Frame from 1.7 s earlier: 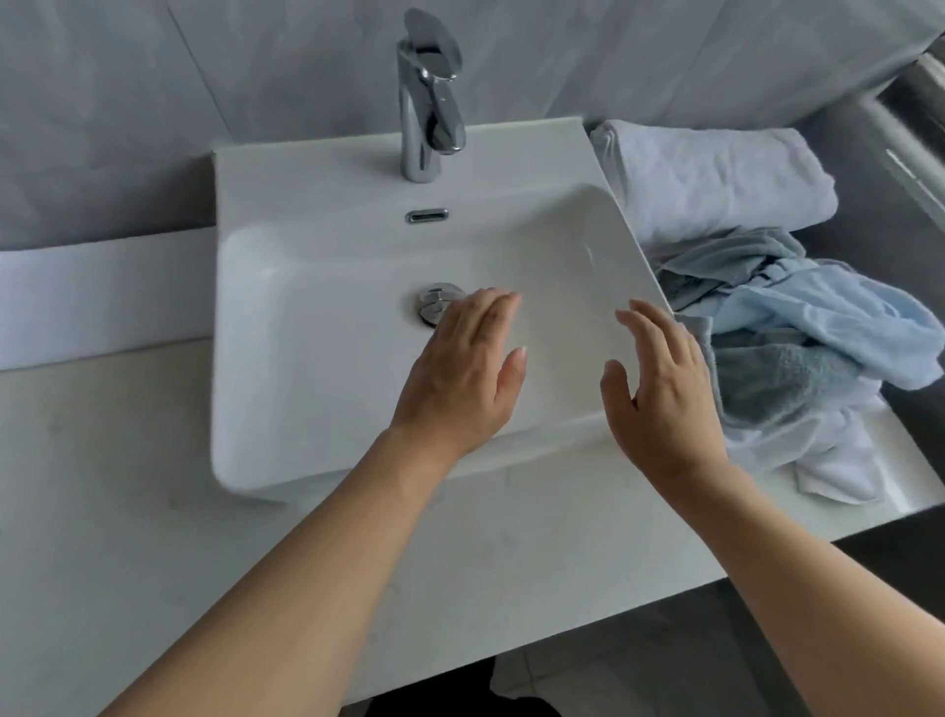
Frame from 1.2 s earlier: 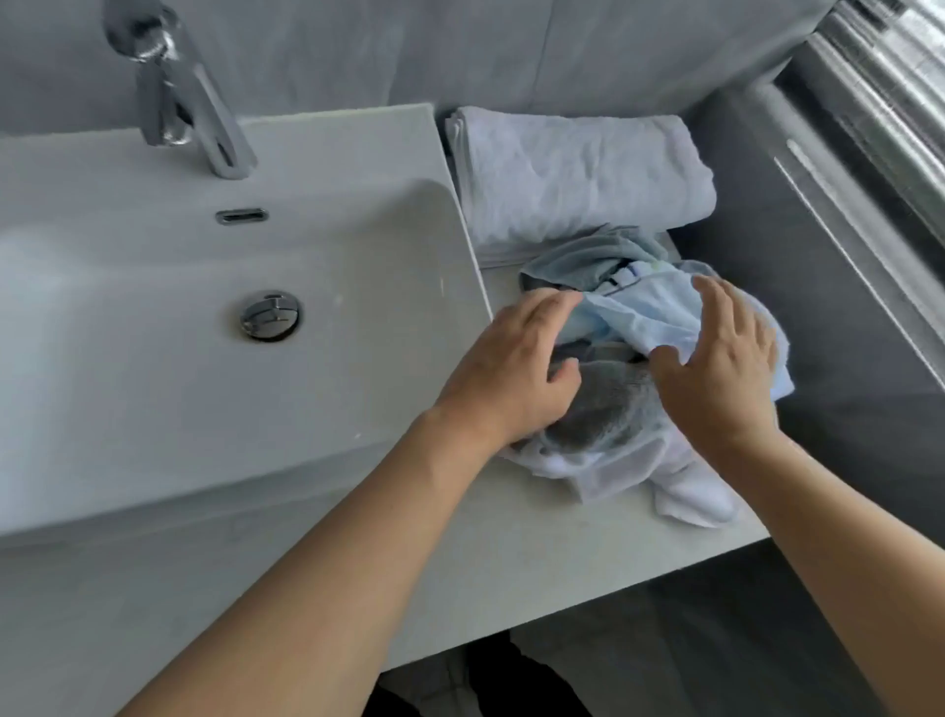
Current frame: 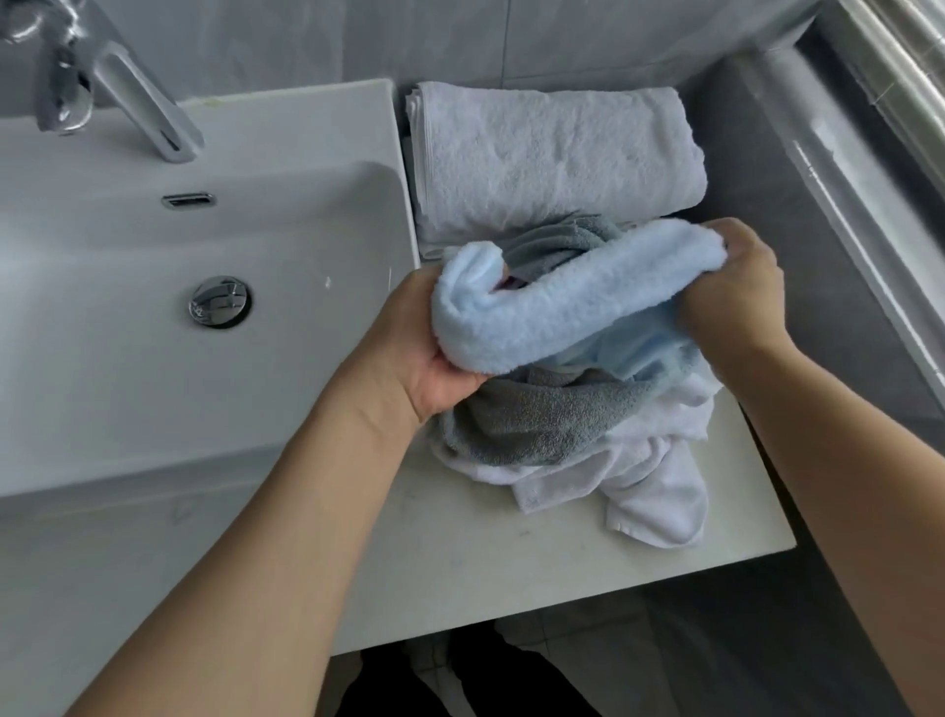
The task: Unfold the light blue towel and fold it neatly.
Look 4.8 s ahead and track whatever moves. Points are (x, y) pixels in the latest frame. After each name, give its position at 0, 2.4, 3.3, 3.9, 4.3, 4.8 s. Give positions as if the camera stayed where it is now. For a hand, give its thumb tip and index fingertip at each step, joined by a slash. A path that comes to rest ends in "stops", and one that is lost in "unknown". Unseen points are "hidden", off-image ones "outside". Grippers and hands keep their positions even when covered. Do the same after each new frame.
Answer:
light blue striped towel: (583, 303) (477, 204) outside outside outside outside
left hand: (500, 273)/(516, 279) (262, 291)/(291, 279) outside outside outside outside
right hand: (685, 264)/(674, 242) (569, 92)/(547, 122) outside outside outside outside

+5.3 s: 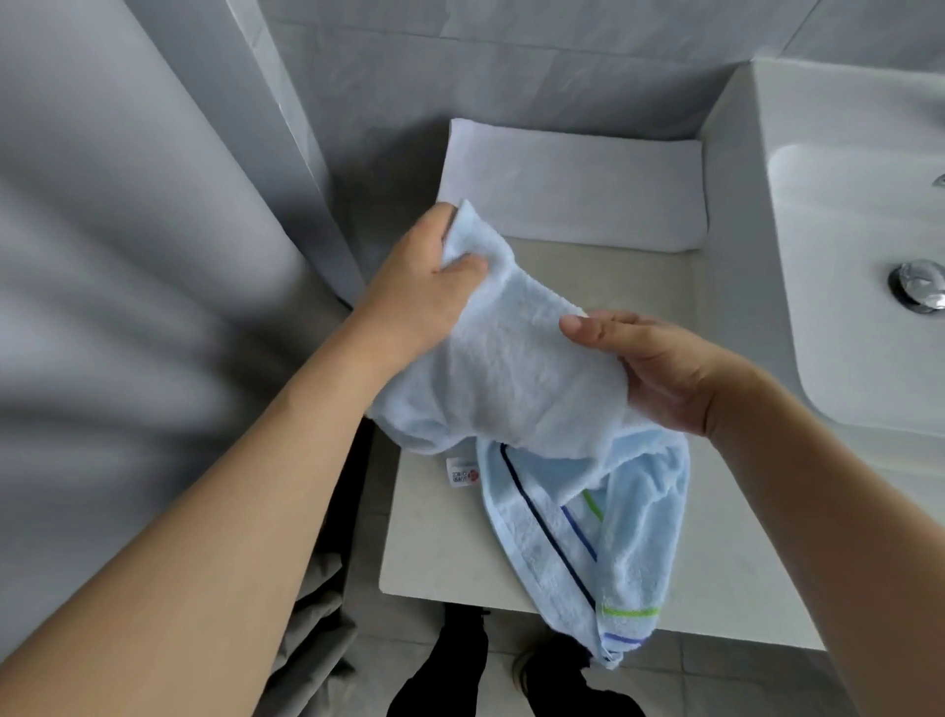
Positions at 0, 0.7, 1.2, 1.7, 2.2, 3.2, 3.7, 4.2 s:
light blue striped towel: (539, 421) (588, 389) (592, 282) (574, 262) (569, 265) (573, 274) (570, 285) (574, 313)
left hand: (484, 259)/(468, 252) (492, 317)/(493, 315) (430, 79)/(439, 84) (499, 154)/(477, 118) (468, 159)/(460, 169) (573, 191)/(576, 164) (583, 213)/(580, 179) (568, 247)/(571, 200)
right hand: (561, 324)/(532, 339) (671, 218)/(661, 192) (736, 159)/(773, 84) (666, 206)/(683, 170) (661, 211)/(675, 184) (660, 218)/(675, 162) (669, 232)/(714, 196) (612, 313)/(628, 294)

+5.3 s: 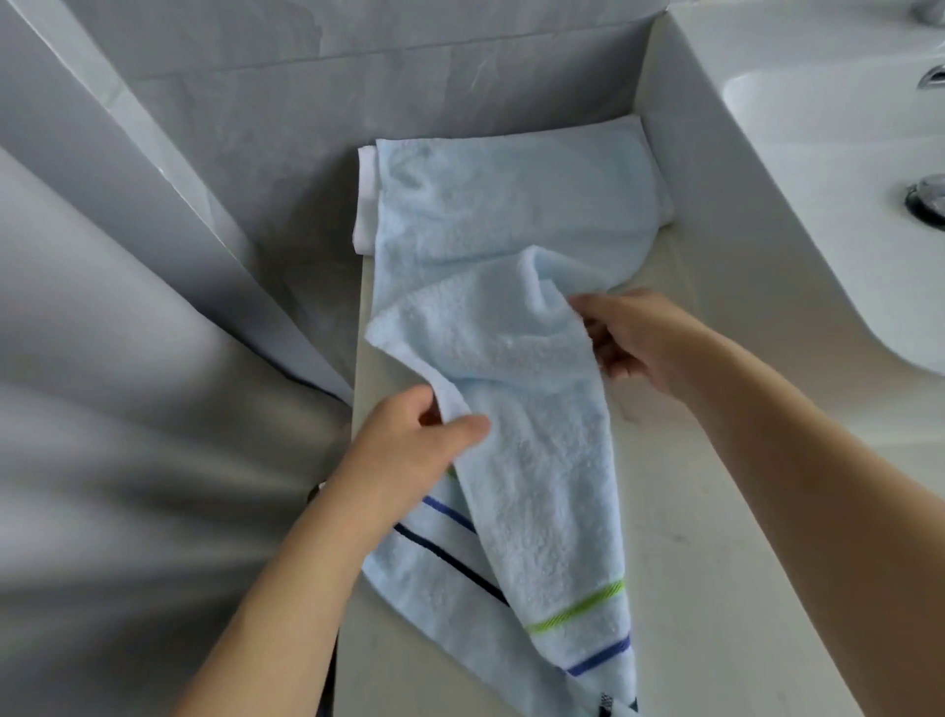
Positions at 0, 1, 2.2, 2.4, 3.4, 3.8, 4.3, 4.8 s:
light blue striped towel: (509, 370) (499, 358) (541, 442) (534, 438) (531, 363) (529, 343) (536, 320) (546, 352)
left hand: (494, 417)/(484, 424) (450, 459)/(464, 430) (363, 527)/(348, 511) (421, 433)/(374, 384) (454, 262)/(434, 215) (390, 191)/(364, 194) (552, 127)/(552, 128) (608, 128)/(600, 139)
right hand: (564, 304)/(575, 324) (602, 373)/(557, 341) (763, 634)/(762, 610) (650, 427)/(665, 424) (569, 290)/(586, 240) (588, 278)/(610, 234) (591, 287)/(600, 249) (598, 285)/(622, 236)

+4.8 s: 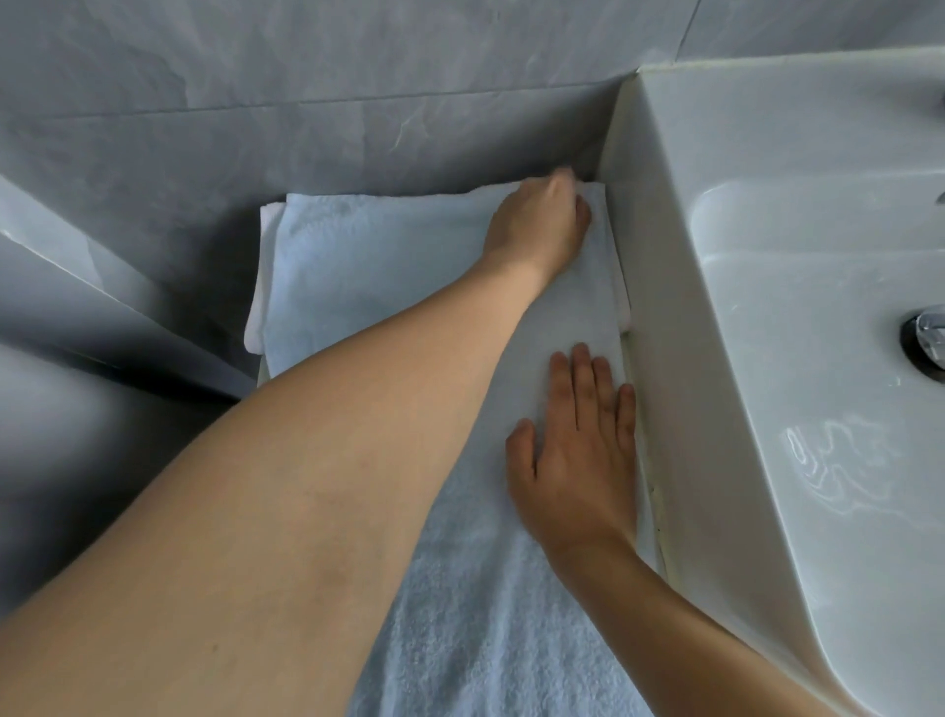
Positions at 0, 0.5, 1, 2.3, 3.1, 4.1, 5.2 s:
light blue striped towel: (480, 458) (475, 485) (475, 485) (475, 485) (475, 485) (482, 487) (471, 465)
left hand: (564, 202)/(556, 210) (424, 476)/(392, 399) (425, 463)/(391, 390) (332, 703)/(294, 594) outside outside outside
right hand: (529, 420)/(565, 351) (533, 421)/(565, 354) (524, 468)/(545, 393) outside/(535, 659) outside outside outside

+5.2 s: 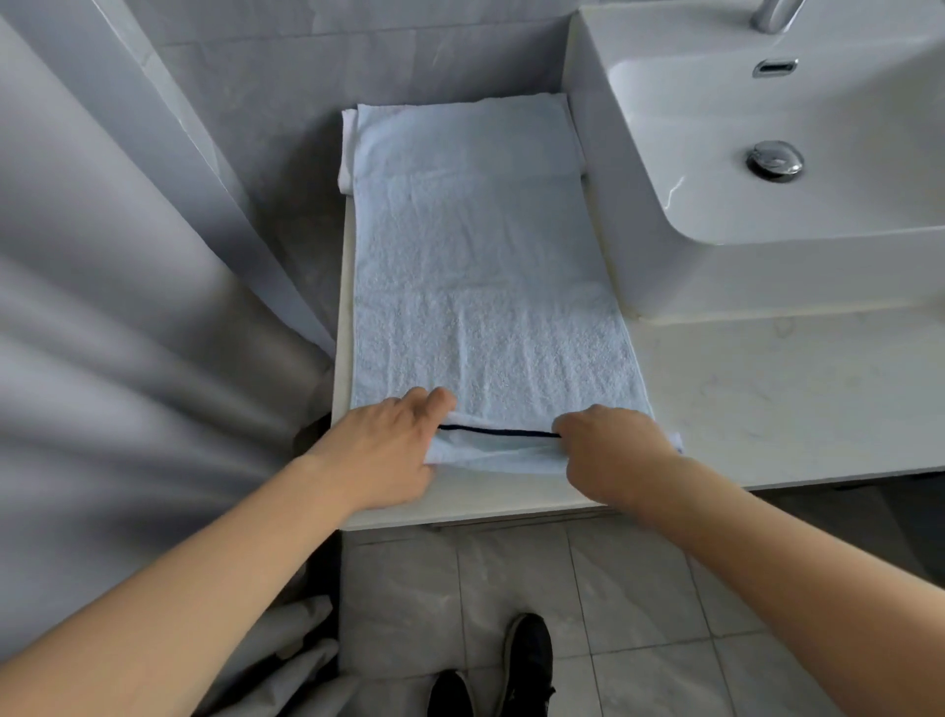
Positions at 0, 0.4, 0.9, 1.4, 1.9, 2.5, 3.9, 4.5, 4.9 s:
light blue striped towel: (484, 296) (488, 263) (482, 247) (478, 210) (478, 198) (477, 188) (469, 178) (473, 191) (473, 191)
left hand: (424, 452)/(446, 409) (377, 312)/(374, 326) (359, 184)/(369, 193) (363, 98)/(360, 105) (367, 109)/(366, 127) (362, 103)/(355, 118) (368, 105)/(356, 121) (426, 140)/(415, 114) (452, 195)/(439, 165)
right hand: (587, 444)/(572, 444) (588, 313)/(572, 308) (591, 145)/(568, 131) (562, 83)/(553, 81) (545, 93)/(547, 93) (541, 96)/(542, 99) (507, 102)/(518, 84) (479, 128)/(473, 107) (481, 130)/(475, 108)

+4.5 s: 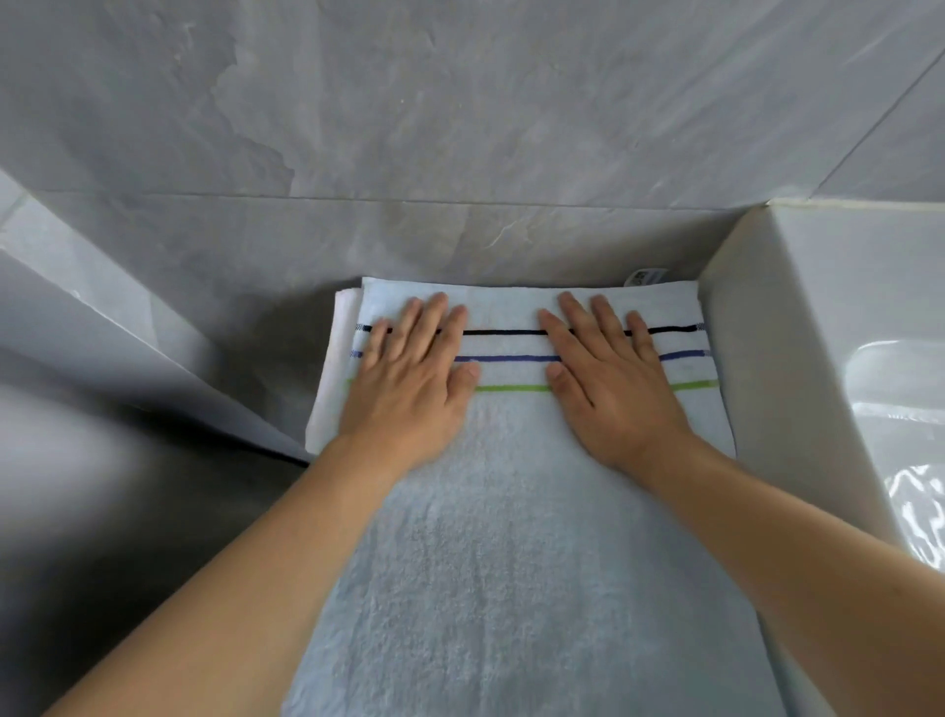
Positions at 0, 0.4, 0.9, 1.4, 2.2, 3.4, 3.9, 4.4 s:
light blue striped towel: (532, 495) (532, 495) (532, 495) (532, 495) (532, 495) (534, 385) stops
left hand: (463, 360)/(453, 303) (493, 496)/(479, 416) (487, 496)/(473, 412) (548, 649)/(533, 543) (421, 693)/(388, 563) (347, 302)/(354, 323) (361, 302)/(347, 303) (356, 291)/(350, 296)
right hand: (554, 360)/(547, 308) (556, 361)/(549, 308) (592, 583)/(597, 500) (617, 590)/(624, 500) (616, 614)/(622, 535) (706, 321)/(703, 303) (670, 321)/(675, 284) (562, 365)/(578, 309)

